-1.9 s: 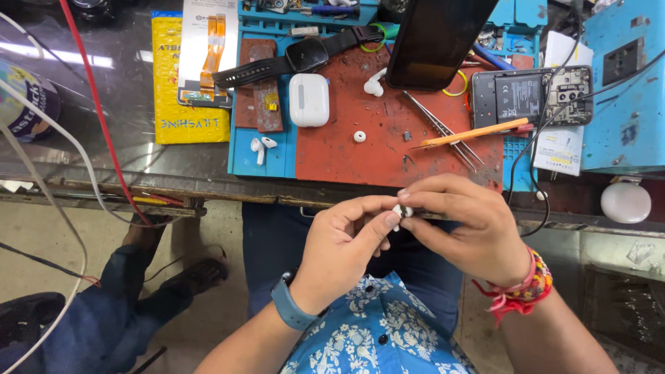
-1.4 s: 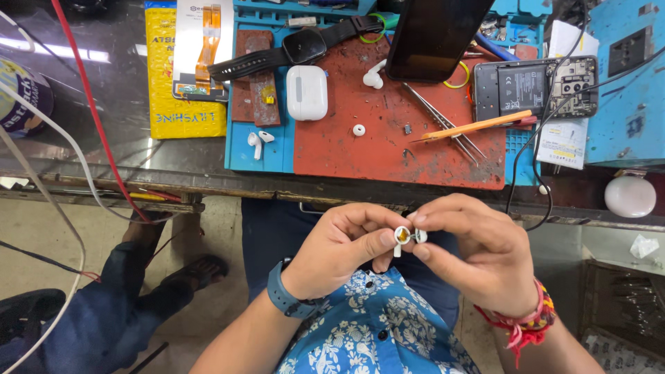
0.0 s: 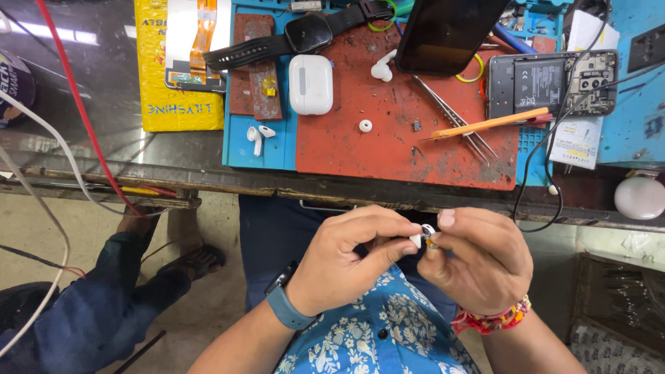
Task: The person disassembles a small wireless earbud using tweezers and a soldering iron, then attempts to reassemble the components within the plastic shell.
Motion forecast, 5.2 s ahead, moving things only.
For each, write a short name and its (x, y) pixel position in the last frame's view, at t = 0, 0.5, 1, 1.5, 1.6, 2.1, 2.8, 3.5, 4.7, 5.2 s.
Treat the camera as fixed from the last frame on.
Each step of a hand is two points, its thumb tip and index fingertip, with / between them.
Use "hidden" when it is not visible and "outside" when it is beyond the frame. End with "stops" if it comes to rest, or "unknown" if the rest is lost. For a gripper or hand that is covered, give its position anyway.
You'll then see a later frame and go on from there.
opened white earbud with yellow battery: (422, 236) (412, 249) (419, 247) (417, 260) (417, 258) (423, 255) (424, 262) (425, 265) (417, 252) (414, 249)
left hand: (410, 249)/(417, 228) (401, 253)/(413, 237) (408, 259)/(413, 244) (406, 265)/(420, 256) (407, 261)/(420, 254) (409, 268)/(418, 256) (413, 277)/(423, 267) (406, 264)/(418, 257) (386, 235)/(407, 234) (393, 236)/(408, 235)
right hand: (425, 238)/(438, 235) (428, 247)/(422, 243) (421, 264)/(426, 249) (412, 273)/(431, 255) (412, 271)/(429, 254) (414, 259)/(432, 256) (415, 269)/(431, 266) (430, 281)/(444, 260) (453, 255)/(452, 243) (440, 253)/(444, 242)

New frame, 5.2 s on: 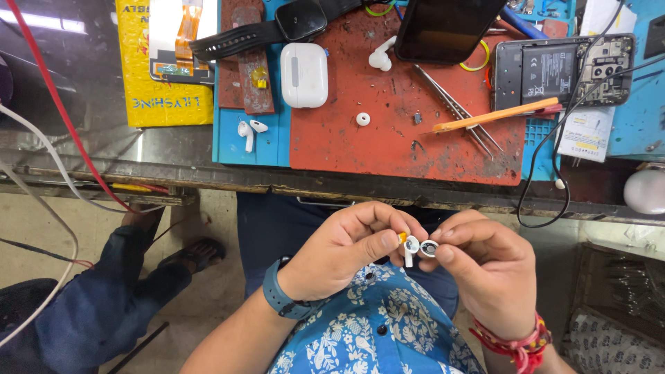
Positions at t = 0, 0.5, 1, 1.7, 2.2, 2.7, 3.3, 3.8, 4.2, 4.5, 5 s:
left hand: (392, 235)/(408, 233) (401, 256)/(414, 252) (405, 263)/(417, 256) (405, 261)/(417, 255) (407, 259)/(415, 249) (405, 265)/(404, 259) (406, 280)/(418, 263) (407, 280)/(412, 266) (411, 273)/(417, 262) (411, 275)/(417, 264) (407, 270)/(417, 252)
right hand: (442, 251)/(446, 239) (412, 259)/(429, 252) (414, 256)/(425, 257) (409, 261)/(425, 259) (421, 259)/(434, 250) (419, 281)/(428, 259) (418, 276)/(434, 263) (427, 275)/(454, 262) (433, 274)/(450, 258) (432, 271)/(449, 259) (429, 266)/(448, 256)

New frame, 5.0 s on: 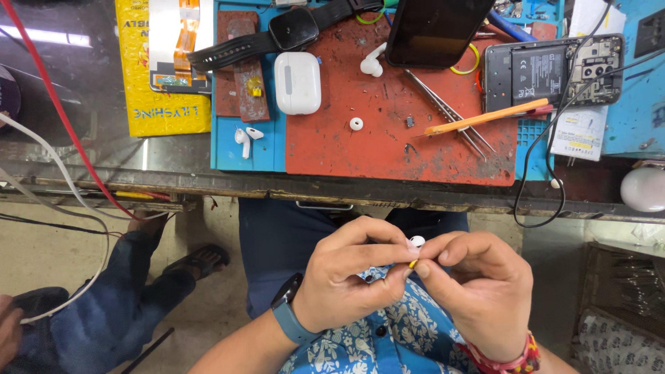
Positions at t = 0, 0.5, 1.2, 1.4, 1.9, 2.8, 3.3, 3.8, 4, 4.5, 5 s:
opened white earbud with yellow battery: (416, 250) (417, 256) (419, 264) (419, 264) (412, 264) (413, 264) (413, 268) (410, 273) stops
metal tweezers: (450, 113) (450, 113) (450, 113) (450, 113) (450, 113) (475, 162) (511, 280) (489, 307) (483, 306) (478, 308) (482, 312)
orange utility knife: (484, 117) (484, 117) (484, 117) (484, 117) (484, 117) (469, 100) (457, 111) stops
left hand: (404, 272)/(413, 253) (400, 274)/(408, 255) (406, 288)/(415, 269) (404, 285)/(413, 268) (391, 261)/(401, 252) (392, 255)/(410, 254) (394, 265)/(409, 257) (391, 269)/(407, 262) (392, 271)/(407, 263) (396, 270)/(409, 264) (401, 273)/(415, 262)
right hand: (427, 267)/(445, 257) (422, 270)/(431, 252) (421, 287)/(428, 274) (421, 285)/(429, 273) (462, 156)/(475, 137) (497, 171)/(457, 138) (465, 282)/(486, 257) (442, 296)/(470, 286) (440, 298)/(468, 287) (436, 295)/(462, 290) (448, 295)/(473, 292)

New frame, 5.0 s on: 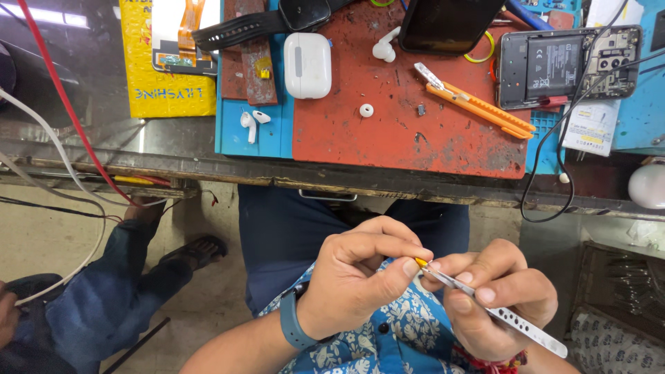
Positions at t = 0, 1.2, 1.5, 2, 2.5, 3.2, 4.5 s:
opened white earbud with yellow battery: (422, 270) (421, 265) (419, 262) (418, 263) (417, 260) (414, 255) (419, 251)
metal tweezers: (495, 311) (488, 304) (486, 307) (483, 303) (482, 304) (479, 300) (481, 311)
left hand: (410, 269)/(424, 257) (412, 272)/(423, 257) (410, 269)/(420, 254) (412, 272)/(420, 256) (409, 268)/(418, 251) (409, 263)/(415, 244) (408, 270)/(417, 250)
right hand: (457, 292)/(484, 290) (458, 293)/(482, 287) (454, 291)/(480, 289) (451, 291)/(474, 286) (454, 291)/(478, 285) (452, 286)/(475, 282) (427, 255)/(436, 241)

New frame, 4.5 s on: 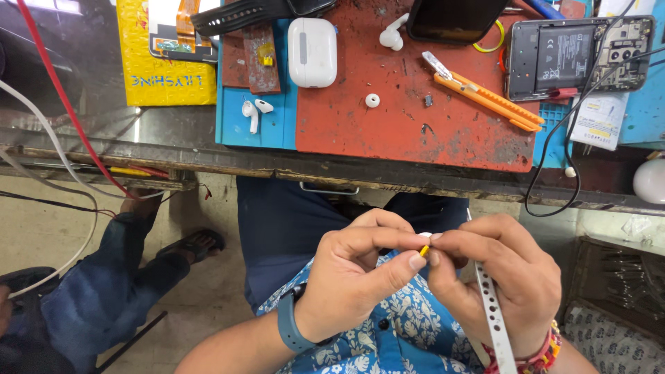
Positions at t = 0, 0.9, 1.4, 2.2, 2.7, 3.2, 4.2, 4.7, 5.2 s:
opened white earbud with yellow battery: (425, 244) (427, 241) (426, 241) (427, 265) (428, 277) (426, 280) (425, 274) (429, 243) (422, 235)
metal tweezers: (492, 306) (466, 298) (466, 302) (572, 304) (519, 297) (517, 300) (498, 297) (549, 293) (493, 316)
left hand: (414, 264)/(424, 243) (418, 262)/(427, 241) (417, 263)/(424, 244) (403, 253)/(423, 240) (409, 258)/(431, 249) (409, 263)/(430, 253) (410, 262)/(427, 250) (412, 262)/(417, 242) (417, 259)/(420, 243)
right hand: (434, 248)/(443, 233) (436, 240)/(443, 241) (437, 242)/(440, 242) (534, 291)/(517, 281) (468, 285)/(493, 281) (461, 287)/(486, 287) (445, 282)/(477, 280) (546, 272)/(521, 261) (425, 254)/(438, 239)

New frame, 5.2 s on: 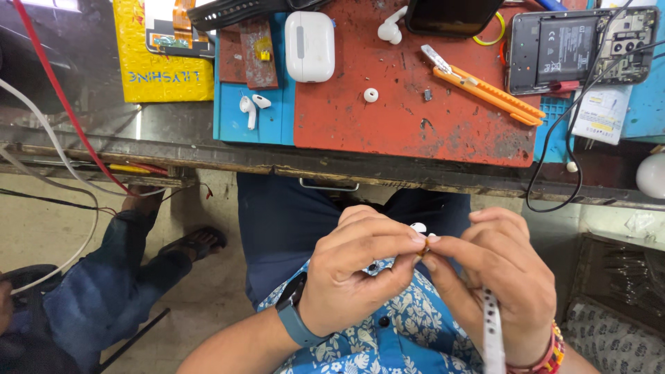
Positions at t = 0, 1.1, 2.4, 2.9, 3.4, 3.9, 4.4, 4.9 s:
opened white earbud with yellow battery: (421, 236) (422, 235) (421, 235) (426, 262) (426, 263) (425, 261) (425, 255) (424, 255)
metal tweezers: (492, 317) (486, 309) (442, 283) (562, 233) (529, 267) (514, 267) (521, 269) (512, 271)
left hand: (416, 260)/(419, 244) (416, 263)/(420, 246) (419, 266)/(423, 248) (403, 268)/(411, 247) (406, 271)/(416, 250) (410, 273)/(417, 251) (413, 271)/(420, 252) (418, 277)/(423, 259)
right hand: (424, 255)/(437, 239) (432, 260)/(471, 272) (427, 256)/(438, 249) (569, 240)/(501, 254) (484, 274)/(485, 255) (477, 274)/(477, 254) (483, 271)/(480, 255) (475, 277)/(476, 261)

